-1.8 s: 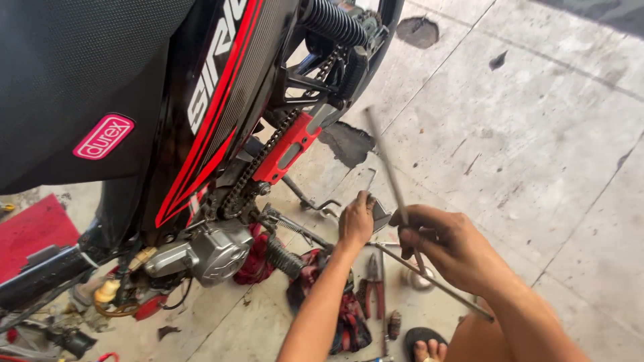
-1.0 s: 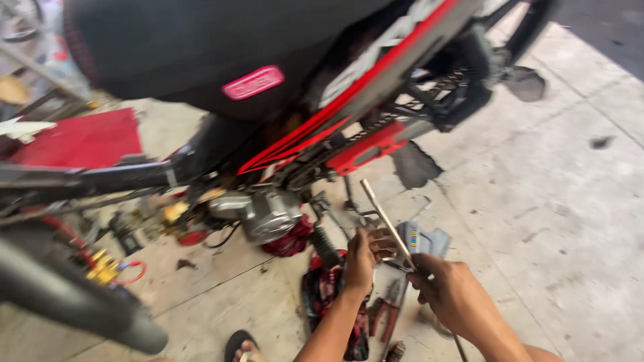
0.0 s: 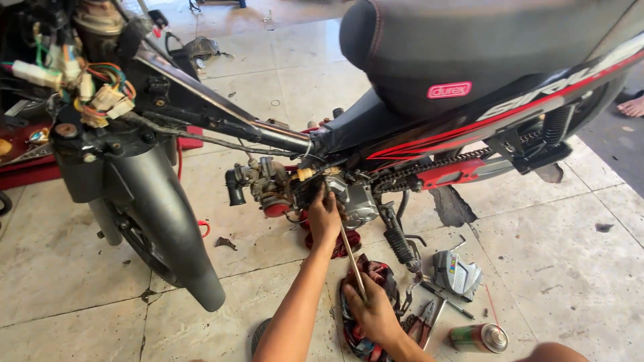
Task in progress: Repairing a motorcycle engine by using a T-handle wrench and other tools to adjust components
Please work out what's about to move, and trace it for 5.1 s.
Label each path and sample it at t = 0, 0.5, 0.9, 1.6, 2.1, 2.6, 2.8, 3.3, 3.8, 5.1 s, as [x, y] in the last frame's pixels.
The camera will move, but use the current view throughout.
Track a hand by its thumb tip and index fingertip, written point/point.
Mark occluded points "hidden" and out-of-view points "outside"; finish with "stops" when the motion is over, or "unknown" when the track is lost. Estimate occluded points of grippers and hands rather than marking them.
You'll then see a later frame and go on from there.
T-handle wrench: [350, 255] [352, 224] [361, 235] [362, 240] [364, 241] [363, 248] [384, 273] [393, 243] [396, 237] [400, 242]
left hand: [334, 195]/[327, 182] [369, 235]/[368, 260] [374, 239]/[377, 260] [377, 247]/[376, 250] [373, 249]/[374, 244] [364, 232]/[368, 242] [390, 259]/[391, 275] [396, 235]/[398, 248] [414, 252]/[410, 272] [409, 255]/[414, 259]
right hand: [350, 289]/[348, 287] [391, 269]/[389, 258] [339, 349]/[341, 311] [382, 345]/[405, 313] [430, 337]/[433, 342] [422, 346]/[422, 345] outside/[411, 321] [417, 287]/[406, 297] [404, 288]/[407, 280] outside

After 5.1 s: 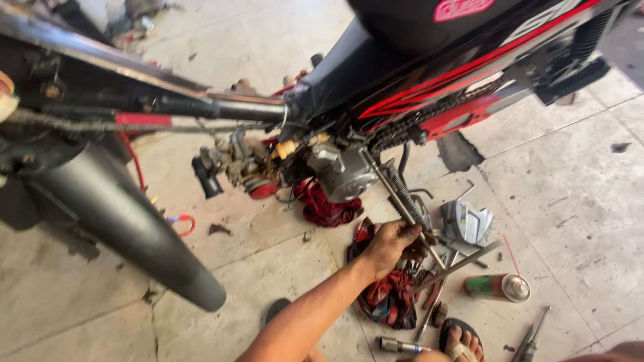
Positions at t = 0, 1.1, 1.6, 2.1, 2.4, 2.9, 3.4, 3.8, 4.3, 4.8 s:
T-handle wrench: [409, 216] [404, 222] [398, 224] [361, 242] [349, 239] [350, 244] [351, 233] stops
left hand: [419, 231]/[425, 234] [410, 229]/[413, 228] [399, 222]/[405, 232] [360, 227]/[367, 243] [352, 226]/[356, 243] [352, 226]/[358, 241] [374, 255]/[371, 257] [372, 261]/[376, 272] [371, 260]/[377, 267] [362, 249]/[364, 247]
right hand: [413, 347]/[445, 337] [429, 310]/[438, 302] [430, 359]/[434, 344] [379, 316]/[389, 272] [364, 275]/[358, 282] [356, 283]/[354, 287] [383, 279]/[380, 277] [418, 289]/[427, 251] [395, 353]/[390, 348] [400, 309]/[402, 267]

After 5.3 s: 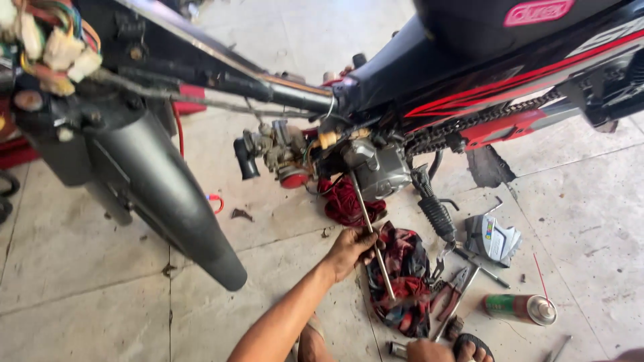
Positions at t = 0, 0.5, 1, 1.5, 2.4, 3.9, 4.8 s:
T-handle wrench: [372, 237] [373, 236] [378, 257] [395, 269] [403, 256] [396, 253] [398, 242]
left hand: [376, 234]/[380, 232] [375, 228]/[379, 228] [378, 237]/[382, 251] [355, 184]/[348, 177] [364, 220]/[370, 224] [381, 203]/[384, 199] [425, 279]/[423, 297]
right hand: [411, 344]/[413, 350] [451, 261]/[453, 250] [383, 311]/[376, 301] [400, 305]/[396, 307] [409, 287]/[401, 281] [399, 279]/[393, 281] [414, 292]/[414, 282]

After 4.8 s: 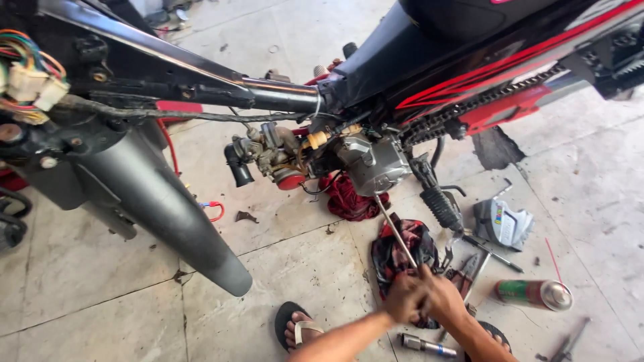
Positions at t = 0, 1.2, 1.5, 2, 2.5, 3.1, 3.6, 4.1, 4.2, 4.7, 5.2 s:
T-handle wrench: [401, 243] [405, 258] [403, 254] [404, 258] [401, 256] [408, 258] [405, 258] [408, 258] [404, 256] [397, 252] [410, 280]
left hand: [432, 284]/[432, 302] [417, 273]/[419, 279] [412, 264]/[413, 271] [408, 256]/[413, 267] [405, 253]/[410, 264] [404, 244]/[412, 256] [399, 243]/[405, 255] [394, 222]/[403, 233] [383, 214]/[392, 219] [375, 198]/[373, 203] [384, 210]/[387, 211]
right hand: [422, 293]/[422, 282] [413, 342]/[411, 304] [415, 337]/[412, 306] [421, 335]/[431, 298] [419, 328]/[430, 308] [419, 349]/[409, 311] [436, 353]/[457, 333] [422, 273]/[422, 273] [408, 278]/[409, 281] [395, 282]/[397, 277] [418, 319]/[419, 314]

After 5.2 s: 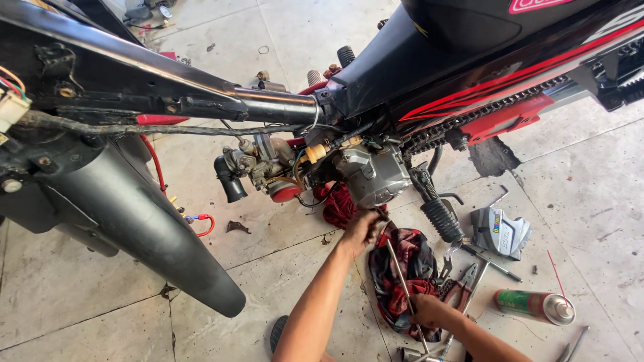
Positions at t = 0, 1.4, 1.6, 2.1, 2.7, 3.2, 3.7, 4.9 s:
long engine cover bolt: hidden hidden [410, 191] [409, 207] [407, 208] stops
left hand: [377, 214]/[380, 216] [353, 159]/[343, 170] [353, 160]/[340, 167] [350, 166]/[342, 175] [351, 159]/[338, 161] [360, 156]/[342, 165] [349, 158]/[342, 165] [352, 159]/[343, 170]
right hand: [413, 323]/[415, 317] [405, 175]/[411, 182] [411, 199]/[412, 205] [411, 214]/[413, 220] [410, 217]/[409, 217] [411, 218]/[412, 219] stops

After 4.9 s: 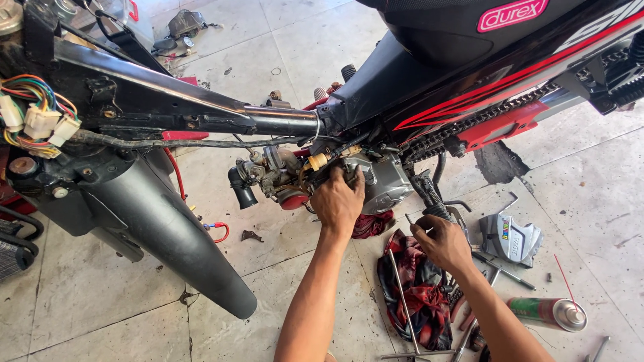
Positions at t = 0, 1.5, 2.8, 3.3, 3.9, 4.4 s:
long engine cover bolt: [410, 220] [391, 261] hidden hidden hidden hidden
left hand: [356, 172]/[347, 182] [377, 251]/[384, 262] [360, 187]/[373, 186] [360, 189]/[372, 186] [360, 190]/[370, 186] [359, 193]/[379, 192]
right hand: [413, 229]/[416, 232] [400, 270]/[402, 266] [390, 174]/[408, 171] [392, 170]/[405, 170] [391, 172]/[406, 171] [392, 165]/[410, 167]

